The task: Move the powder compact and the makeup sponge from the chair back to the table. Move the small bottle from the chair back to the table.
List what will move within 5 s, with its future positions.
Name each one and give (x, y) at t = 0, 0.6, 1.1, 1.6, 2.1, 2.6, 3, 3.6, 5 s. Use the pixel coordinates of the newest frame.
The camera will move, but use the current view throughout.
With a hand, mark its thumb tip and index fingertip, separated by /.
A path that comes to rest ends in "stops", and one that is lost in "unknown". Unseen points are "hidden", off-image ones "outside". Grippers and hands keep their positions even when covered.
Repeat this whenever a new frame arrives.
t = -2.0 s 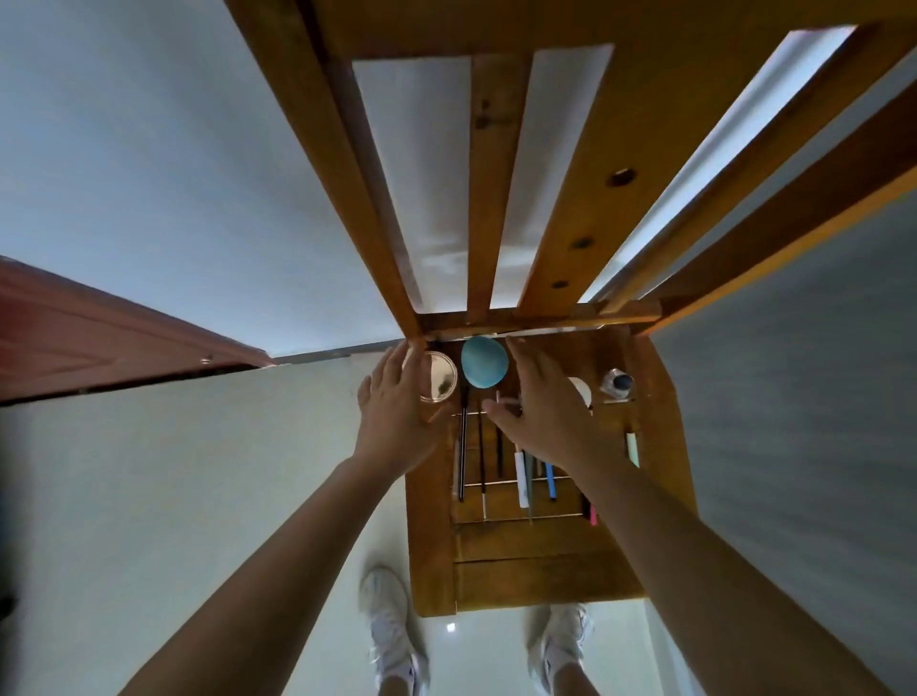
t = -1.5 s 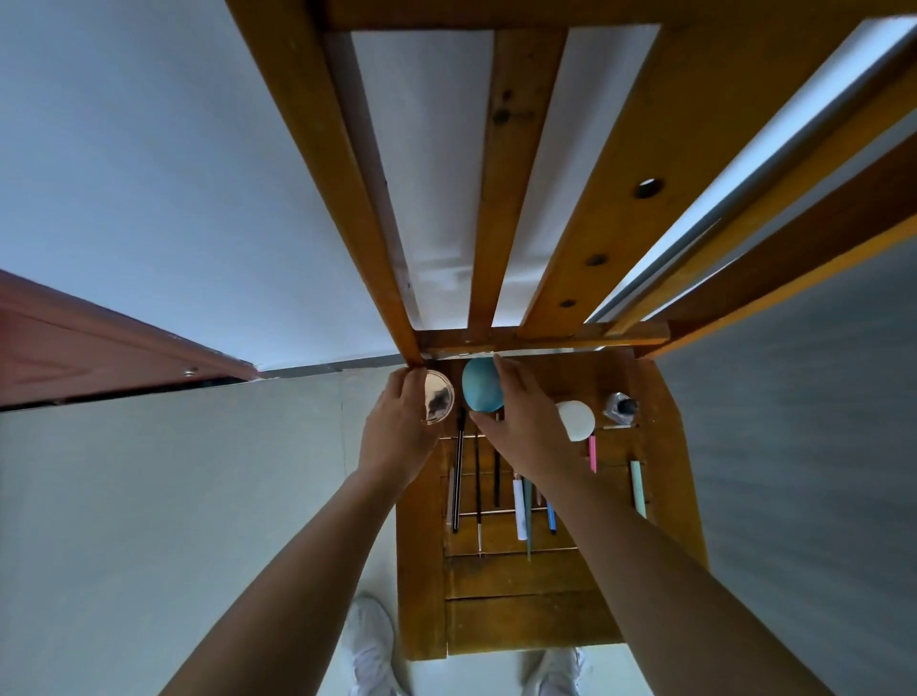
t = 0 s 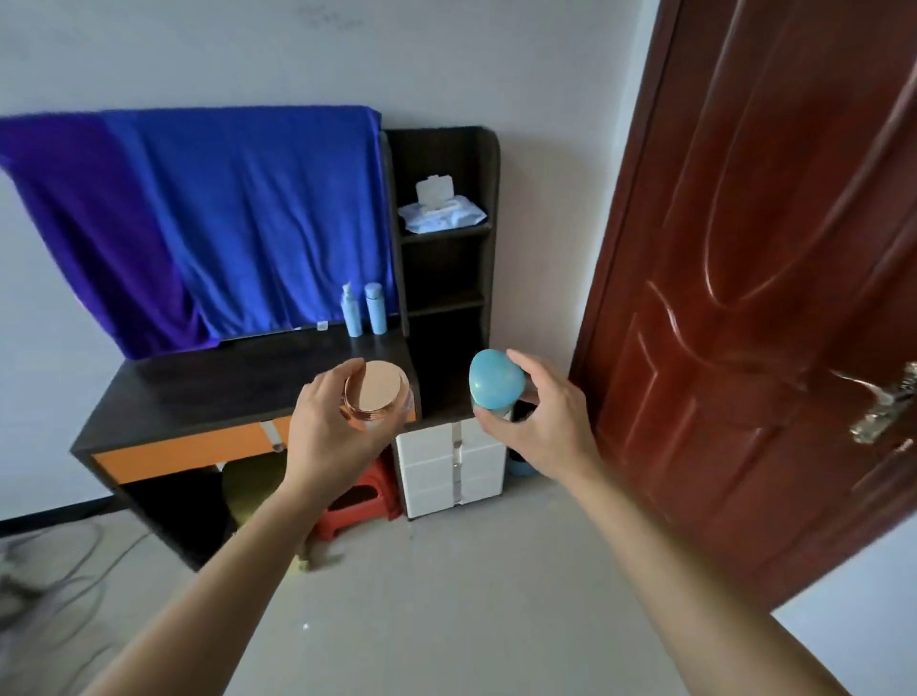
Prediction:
round rose-gold powder compact: (375, 390) (300, 292) (271, 298) (294, 330) (307, 336) stops
teal egg-shaped makeup sponge: (496, 380) (365, 283) (323, 287) (327, 328) stops
left hand: (407, 404)/(363, 360) (322, 297)/(294, 277) (285, 300)/(265, 288) (300, 331)/(290, 322) (310, 339)/(301, 327) (304, 321)/(308, 312) (373, 297)/(389, 280) (507, 638)/(572, 579) outside
right hand: (477, 409)/(507, 351) (356, 298)/(370, 267) (314, 295)/(324, 276) (320, 332)/(333, 318) (323, 335)/(337, 318) (343, 324)/(358, 317) (419, 331)/(450, 317) outside unknown

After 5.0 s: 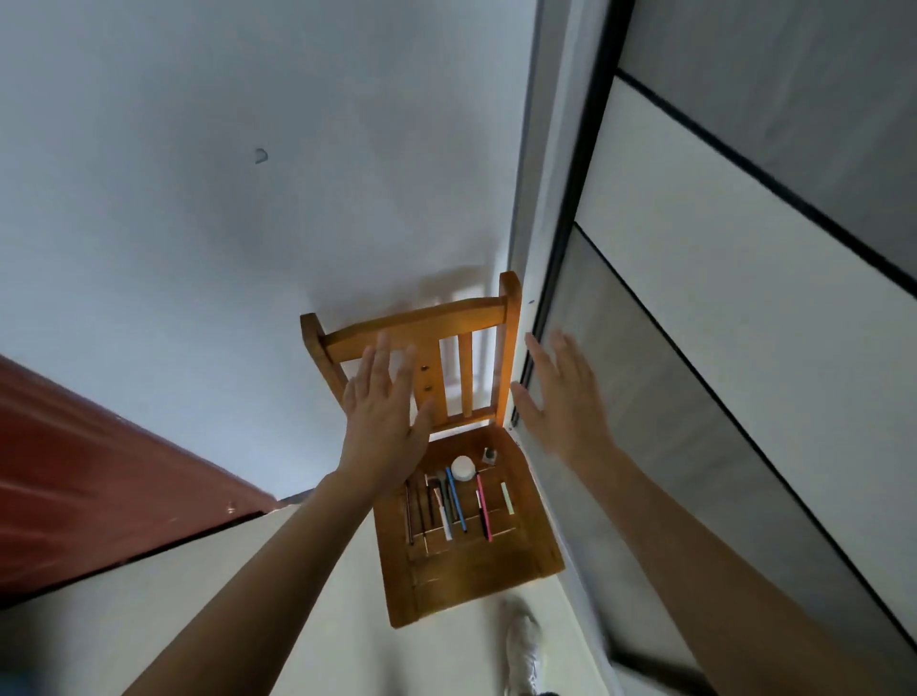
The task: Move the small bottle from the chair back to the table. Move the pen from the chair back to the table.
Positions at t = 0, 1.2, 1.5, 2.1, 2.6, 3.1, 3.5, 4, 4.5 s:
small white round jar: (463, 468) (456, 457) (363, 425) hidden hidden hidden hidden hidden hidden
small square glass bottle with black cap: (489, 456) (490, 448) (427, 393) outside hidden hidden hidden hidden hidden
left hand: (433, 396)/(412, 348) (462, 468)/(451, 440) (386, 439)/(354, 405) unknown
right hand: (513, 381)/(532, 332) (481, 452)/(487, 437) (416, 404)/(424, 383) outside unknown

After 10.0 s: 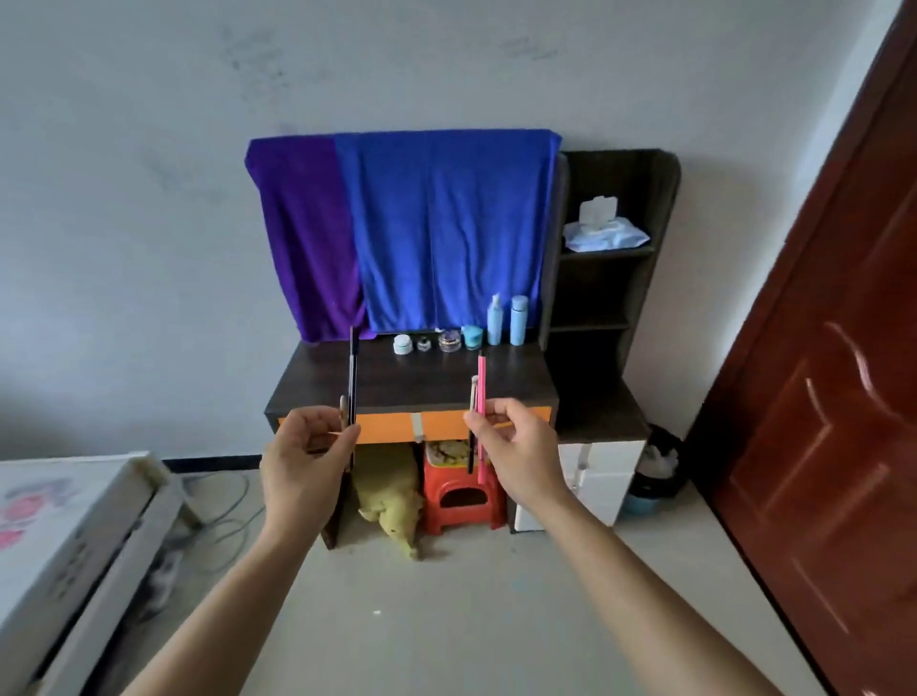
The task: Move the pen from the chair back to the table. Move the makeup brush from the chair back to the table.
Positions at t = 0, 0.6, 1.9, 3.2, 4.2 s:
long black pencil with short rose-gold pen: (352, 395) (407, 308) (385, 384) hidden hidden
pink pen with slim black-and-silver pen: (481, 408) (484, 309) (415, 365) (400, 324) hidden
left hand: (357, 425)/(340, 421) (415, 310)/(406, 303) (381, 374)/(376, 371) (492, 381)/(518, 366) outside
right hand: (469, 412)/(473, 412) (476, 298)/(481, 301) (415, 363)/(423, 369) (523, 473)/(567, 485) unknown

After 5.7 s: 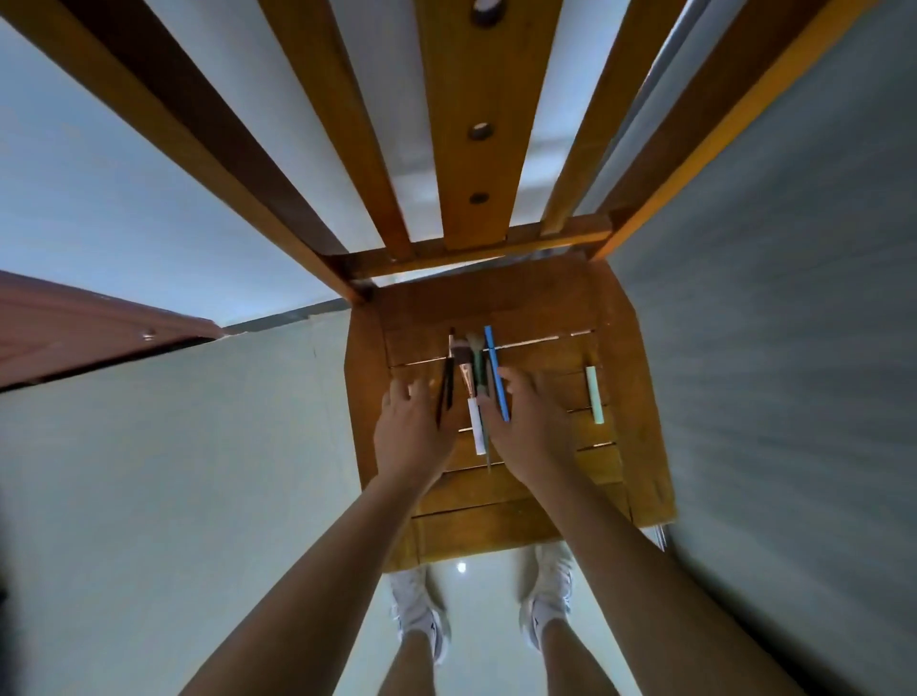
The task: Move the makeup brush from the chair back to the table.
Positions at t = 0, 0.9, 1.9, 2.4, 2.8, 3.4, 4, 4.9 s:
thin black makeup brushes: (444, 390) (425, 397) outside hidden hidden hidden hidden outside
white and green fluffy makeup brushes: (476, 397) (495, 405) (488, 385) hidden hidden hidden hidden outside
blue pen with short brown pencil: (497, 376) (592, 333) stops
left hand: (457, 399)/(435, 384) (428, 408)/(423, 394) (147, 518)/(94, 482) unknown
right hand: (476, 393)/(497, 371) (482, 408)/(500, 399) (455, 409)/(472, 391) unknown

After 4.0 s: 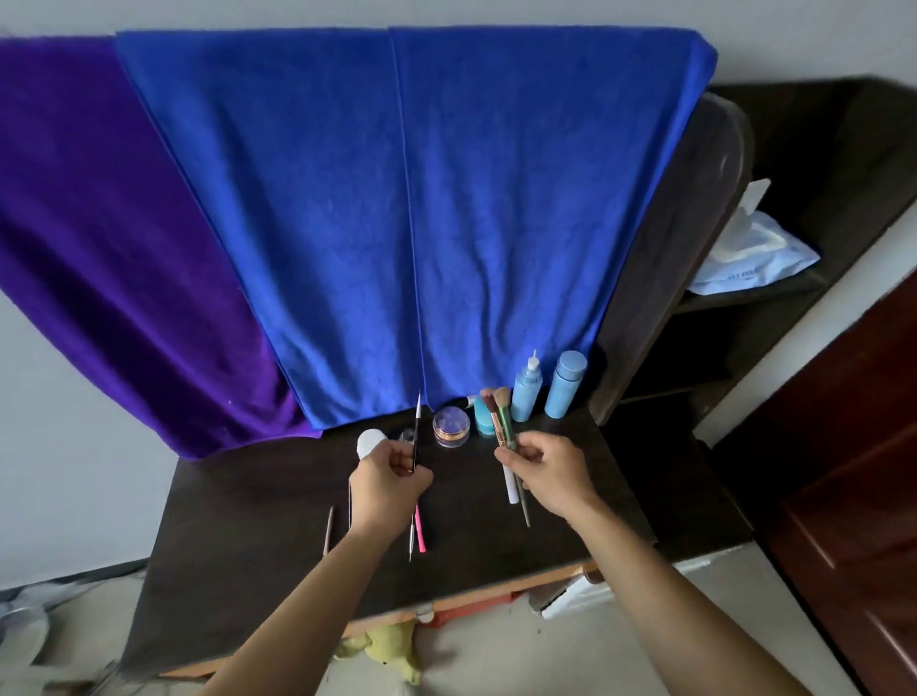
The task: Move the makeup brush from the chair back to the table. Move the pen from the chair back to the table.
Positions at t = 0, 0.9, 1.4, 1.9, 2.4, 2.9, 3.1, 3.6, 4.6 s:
thin black makeup brushes: (414, 462) (457, 487) (465, 497) (465, 497) hidden hidden hidden hidden hidden
white and green fluffy makeup brushes: (507, 448) (493, 481) (493, 481) (493, 481) hidden hidden hidden hidden hidden
left hand: (423, 476)/(416, 461) (461, 488)/(442, 481) (465, 423)/(447, 397) (670, 615)/(686, 562) unknown
right hand: (496, 453)/(501, 453) (499, 466)/(512, 457) (536, 422)/(549, 398) outside unknown

